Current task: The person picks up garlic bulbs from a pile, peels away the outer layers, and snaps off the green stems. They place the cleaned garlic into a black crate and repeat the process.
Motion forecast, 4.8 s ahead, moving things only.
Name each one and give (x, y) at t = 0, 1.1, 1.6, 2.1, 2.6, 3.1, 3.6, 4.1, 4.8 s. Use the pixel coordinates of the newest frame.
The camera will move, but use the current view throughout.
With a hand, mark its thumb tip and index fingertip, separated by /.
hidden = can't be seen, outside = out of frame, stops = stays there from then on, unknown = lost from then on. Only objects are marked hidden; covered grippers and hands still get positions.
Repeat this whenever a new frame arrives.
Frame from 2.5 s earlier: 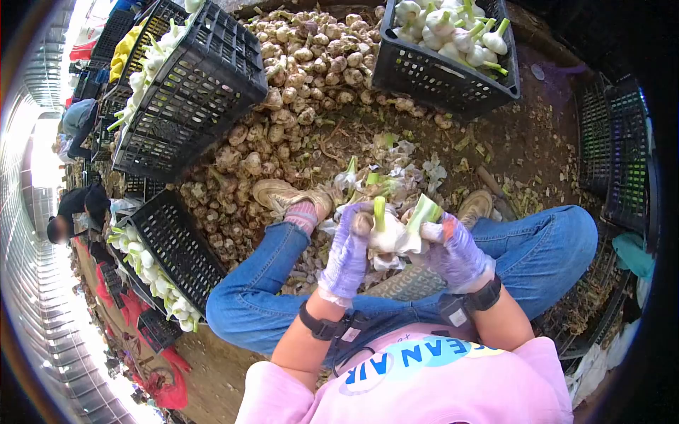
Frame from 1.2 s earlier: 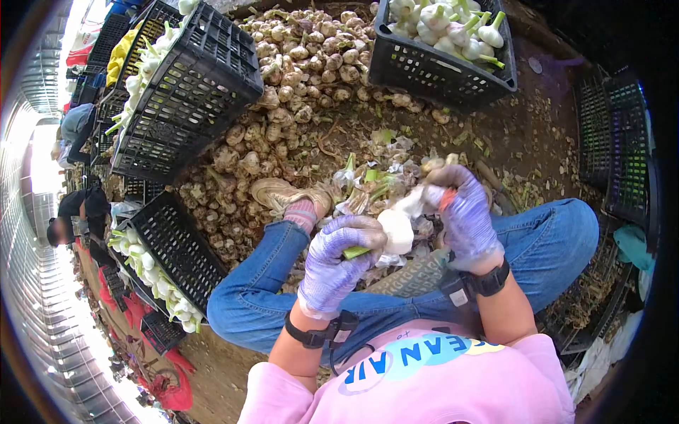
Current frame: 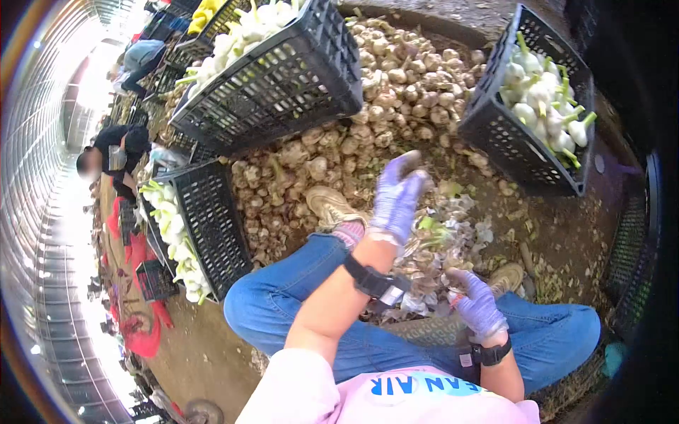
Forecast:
garlic bulb with green stem: hidden (434, 298) (436, 302) (439, 296) (431, 289) (442, 289) (441, 304) (426, 305) (420, 310)
left hand: (422, 175)/(413, 155) (432, 326)/(442, 267) (441, 337)/(443, 271) (432, 278)/(435, 257) (424, 286)/(437, 253) (447, 314)/(442, 259) (442, 326)/(447, 271) (413, 278)/(432, 273) (426, 277)/(438, 273)
right hand: (451, 296)/(450, 277) (453, 295)/(457, 267) (464, 310)/(457, 289) (492, 308)/(458, 285) (517, 289)/(485, 276) (458, 306)/(471, 279) (466, 292)/(464, 280) (496, 282)/(498, 274) (444, 324)/(445, 307)

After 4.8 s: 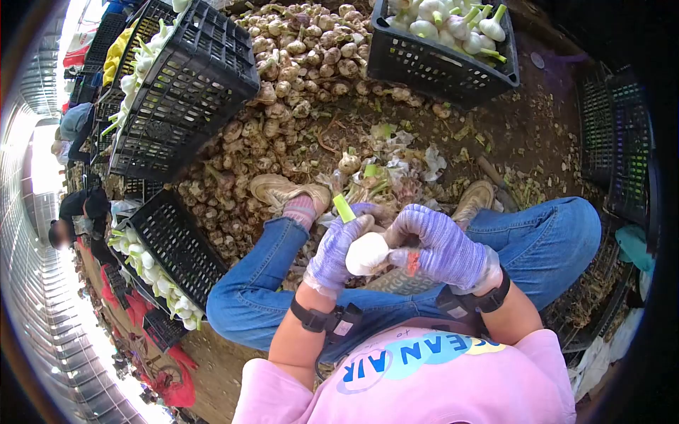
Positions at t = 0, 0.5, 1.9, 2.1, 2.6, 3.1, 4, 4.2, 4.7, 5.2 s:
garlic bulb with green stem: (367, 253) (356, 221) hidden hidden hidden hidden hidden hidden hidden hidden
garlic bulb with green stem: (349, 163) (349, 163) (355, 162) (370, 173) (392, 241) (385, 240) (371, 235) (384, 227) (386, 208) (345, 193)
left hand: (362, 218)/(377, 211) (371, 215)/(373, 212) (366, 163)/(351, 151) (389, 181)/(371, 155) (400, 270)/(390, 213) (404, 274)/(377, 205) (348, 207)/(376, 208) (388, 227)/(375, 201) (376, 224)/(380, 207) (312, 203)/(327, 184)
right hand: (395, 260)/(389, 241) (393, 242)/(398, 205) (411, 192)/(409, 180) (413, 184)/(411, 166) (412, 230)/(403, 213) (409, 229)/(398, 214) (415, 245)/(402, 223) (414, 231)/(398, 218) (452, 199)/(422, 190) (443, 221)/(446, 171)

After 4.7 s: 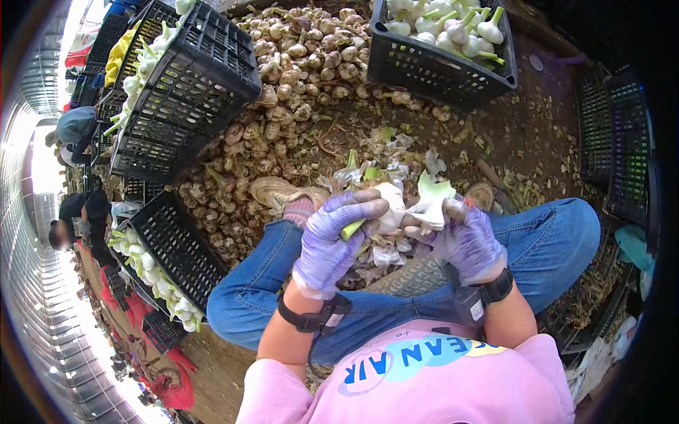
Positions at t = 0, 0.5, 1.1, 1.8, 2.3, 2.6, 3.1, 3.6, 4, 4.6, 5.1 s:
garlic bulb with green stem: (386, 209) (345, 195) (368, 228) (368, 134) hidden hidden hidden hidden hidden hidden hidden
garlic bulb with green stem: hidden hidden hidden hidden (267, 89) (268, 99) (374, 218) (384, 248) (379, 224) (376, 238) (363, 221)
left hand: (376, 225)/(380, 208) (313, 204)/(327, 186) (339, 214)/(361, 207) (332, 125)/(359, 120) (300, 97)/(276, 99) (281, 101)/(259, 104) (386, 248)/(370, 195) (394, 280)/(375, 219) (349, 213)/(378, 208) (376, 249)/(383, 203) (336, 212)/(345, 193)
right hand: (451, 199)/(421, 192) (443, 221)/(445, 172) (467, 171)/(465, 154) (396, 255)/(395, 242) (404, 206)/(398, 191) (400, 198)/(395, 184) (406, 201)/(399, 179) (405, 240)/(399, 227) (406, 237)/(397, 219) (450, 210)/(413, 200) (506, 167)/(482, 152)

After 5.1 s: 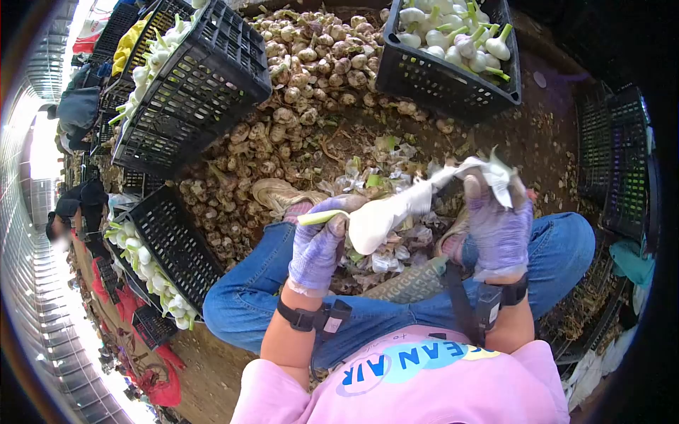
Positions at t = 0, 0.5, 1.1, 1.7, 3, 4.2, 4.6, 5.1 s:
garlic bulb with green stem: (368, 227) (376, 233) (399, 97) (419, 28) stops
garlic bulb with green stem: hidden hidden hidden (284, 112) (376, 248) (361, 200) (387, 220) (388, 216)
left hand: (347, 216)/(354, 198) (382, 229)/(379, 211) (369, 98)/(384, 90) (293, 116)/(275, 108) (350, 224)/(379, 226) (342, 213)/(347, 186) (360, 211)/(381, 205) (372, 205)/(376, 196)
right hand: (509, 180)/(487, 165) (411, 238)/(411, 206) (422, 214)/(422, 197) (408, 202)/(410, 188) (408, 255)/(399, 247) (485, 198)/(509, 170) (405, 239)/(407, 217) (443, 206)/(441, 196)

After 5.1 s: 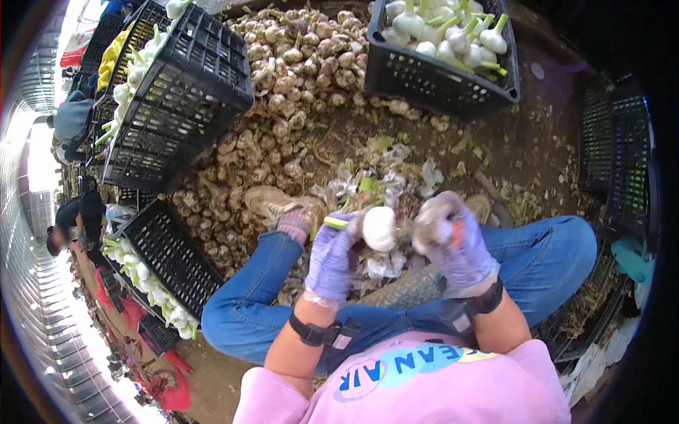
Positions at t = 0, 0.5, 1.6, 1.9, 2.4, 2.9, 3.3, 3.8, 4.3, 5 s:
garlic bulb with green stem: hidden hidden (386, 261) (376, 265) (378, 258) (377, 240) (380, 247) (385, 257) (355, 243) (372, 237)
left hand: (360, 224)/(365, 212) (282, 135)/(273, 128) (391, 284)/(385, 233) (380, 284)/(375, 234) (354, 234)/(376, 223) (361, 236)/(368, 209) (365, 257)/(362, 219) (375, 262)/(374, 235) (327, 230)/(353, 221) (346, 238)/(357, 217)
right hand: (433, 229)/(432, 216) (401, 221)/(404, 211) (405, 250)/(399, 234) (405, 272)/(395, 252) (426, 251)/(395, 239) (443, 244)/(406, 232) (416, 264)/(418, 229) (410, 277)/(406, 247) (424, 319)/(422, 300) (415, 244)/(416, 210)

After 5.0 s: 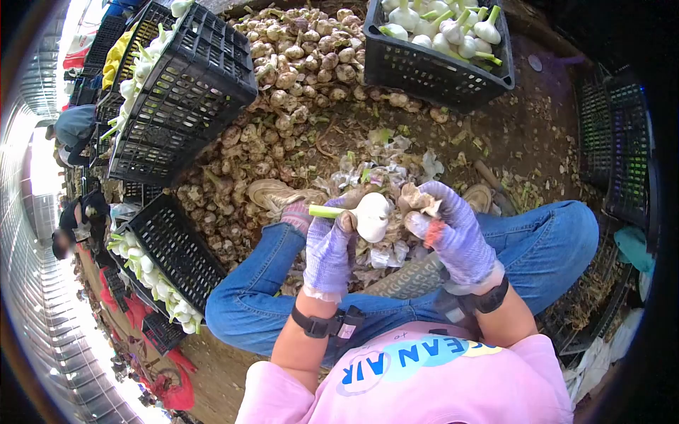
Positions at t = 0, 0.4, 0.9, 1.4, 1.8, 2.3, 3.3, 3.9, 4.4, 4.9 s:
garlic bulb with green stem: (372, 216) (382, 228) (382, 109) hidden hidden hidden hidden hidden hidden hidden
purplish garlic bulb with green stem: hidden hidden hidden hidden hidden (393, 191) (379, 242) (387, 235) (348, 201) (128, 82)
left hand: (347, 215)/(357, 198) (370, 222)/(366, 204) (349, 103)/(361, 96) (325, 76)/(319, 67) (332, 68)/(334, 55) (411, 221)/(387, 159) (360, 221)/(383, 210) (381, 242)/(388, 207) (332, 214)/(328, 185) (139, 105)/(131, 89)
right hand: (414, 220)/(414, 188) (407, 231)/(403, 206) (402, 226)/(403, 214) (418, 186)/(416, 186) (419, 178)/(411, 176) (418, 186)/(411, 168) (407, 246)/(399, 228) (458, 211)/(415, 206) (441, 234)/(427, 191) (400, 235)/(391, 214)

